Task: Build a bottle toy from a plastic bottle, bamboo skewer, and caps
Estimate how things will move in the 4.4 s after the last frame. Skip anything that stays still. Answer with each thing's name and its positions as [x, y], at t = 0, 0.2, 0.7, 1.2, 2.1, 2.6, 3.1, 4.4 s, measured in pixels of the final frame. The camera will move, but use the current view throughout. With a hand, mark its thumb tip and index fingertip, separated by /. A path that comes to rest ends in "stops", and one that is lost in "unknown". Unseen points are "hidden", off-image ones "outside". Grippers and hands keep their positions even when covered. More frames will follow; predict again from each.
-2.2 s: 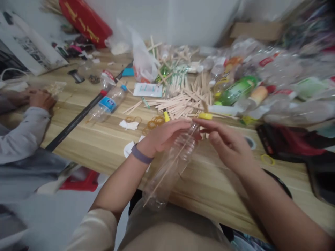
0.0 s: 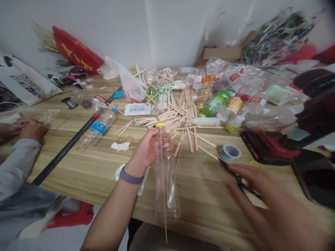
clear plastic bottle: [165, 178] [167, 178] [168, 177] [167, 178] [161, 187] [162, 189] [164, 188] [174, 187]
bamboo skewer with yellow cap and stick rotor: [161, 138] [162, 138] [163, 139] [165, 138] [174, 148] [175, 150] [176, 150] [187, 147]
left hand: [160, 130]/[164, 131] [160, 131]/[164, 131] [162, 131]/[165, 132] [164, 130]/[169, 133] [176, 138]/[178, 139] [178, 140]/[178, 142] [176, 140]/[178, 143] [177, 146]/[189, 153]

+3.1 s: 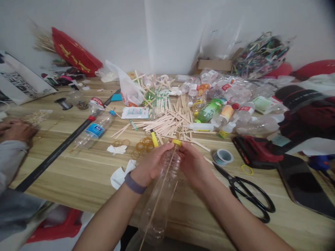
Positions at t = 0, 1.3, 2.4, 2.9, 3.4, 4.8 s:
clear plastic bottle: [161, 192] [171, 191] [184, 181] [180, 199] [164, 166] [165, 173]
bamboo skewer with yellow cap and stick rotor: [173, 154] [184, 151] [197, 158] [199, 156] [163, 130] [163, 136]
left hand: [173, 144]/[176, 147] [175, 150]/[186, 157] [193, 189]/[185, 167] unknown
right hand: [179, 142]/[181, 150] [190, 133]/[183, 139] [196, 137]/[193, 145] [198, 137]/[196, 147] unknown

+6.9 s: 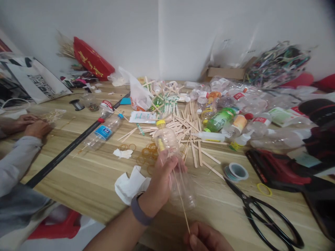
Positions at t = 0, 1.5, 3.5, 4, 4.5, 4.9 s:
clear plastic bottle: [174, 167] [174, 167] [176, 170] [176, 170] [177, 174] [182, 177]
bamboo skewer with yellow cap and stick rotor: [164, 139] [164, 139] [166, 140] [167, 141] [171, 142] [177, 140]
left hand: [176, 155]/[175, 154] [177, 155]/[175, 155] [178, 156]/[177, 157] [177, 156]/[177, 156] [178, 157]/[181, 158] [180, 159]/[186, 158]

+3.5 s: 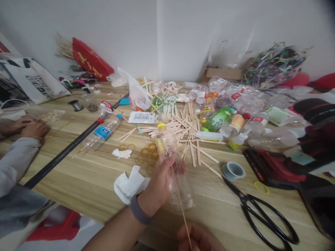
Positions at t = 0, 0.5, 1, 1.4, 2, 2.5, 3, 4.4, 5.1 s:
clear plastic bottle: [174, 169] [174, 169] [175, 173] [180, 176] [180, 174] [181, 175] [181, 175] [180, 177] [179, 177]
bamboo skewer with yellow cap and stick rotor: [165, 140] [165, 141] [169, 141] [176, 140] [176, 141] [179, 143] [180, 144] [180, 147] [180, 148]
left hand: [176, 156]/[175, 157] [176, 155]/[176, 156] [176, 156]/[179, 158] [178, 158]/[185, 157] [173, 152]/[185, 159] [176, 151]/[188, 163] stops

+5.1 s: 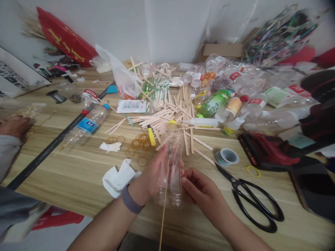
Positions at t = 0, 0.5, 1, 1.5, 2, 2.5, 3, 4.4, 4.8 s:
clear plastic bottle: [170, 168] [175, 172] [176, 184] [166, 200] [170, 176] [162, 152] [161, 154] [162, 163] [159, 169]
bamboo skewer with yellow cap and stick rotor: [171, 137] [180, 141] [186, 145] [192, 146] [187, 139] [186, 132] [185, 134] [188, 138] [189, 139]
left hand: [165, 145]/[180, 154] [174, 148]/[185, 162] [185, 168]/[188, 170] [163, 162]/[201, 186] [173, 150]/[188, 177] unknown
right hand: [180, 175]/[186, 188] [201, 149]/[193, 152] [179, 124]/[180, 132] [202, 124]/[185, 128] [200, 120]/[187, 127] [202, 119]/[188, 124] [201, 121]/[186, 125] [206, 124]/[188, 128] [205, 125]/[188, 128]

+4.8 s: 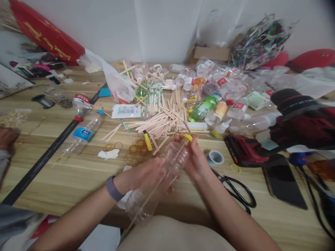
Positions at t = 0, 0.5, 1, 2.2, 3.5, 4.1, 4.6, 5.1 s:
clear plastic bottle: [158, 180] [156, 183] [142, 185] [134, 195] stops
bamboo skewer with yellow cap and stick rotor: [182, 148] [185, 144] [201, 132] [192, 130] [199, 131] [201, 133] [206, 133] [203, 135]
left hand: [164, 160]/[180, 162] [166, 175]/[174, 164] [153, 193]/[157, 165] [181, 157]/[177, 153] [136, 131]/[135, 131] [182, 160]/[172, 171] [154, 154]/[151, 156] [183, 161]/[182, 161]
right hand: [195, 136]/[181, 137] [200, 130]/[187, 131] [215, 111]/[212, 115] [201, 109]/[195, 114] [212, 108]/[209, 116] [214, 108]/[216, 119] [220, 108]/[222, 120] [217, 111]/[217, 121]

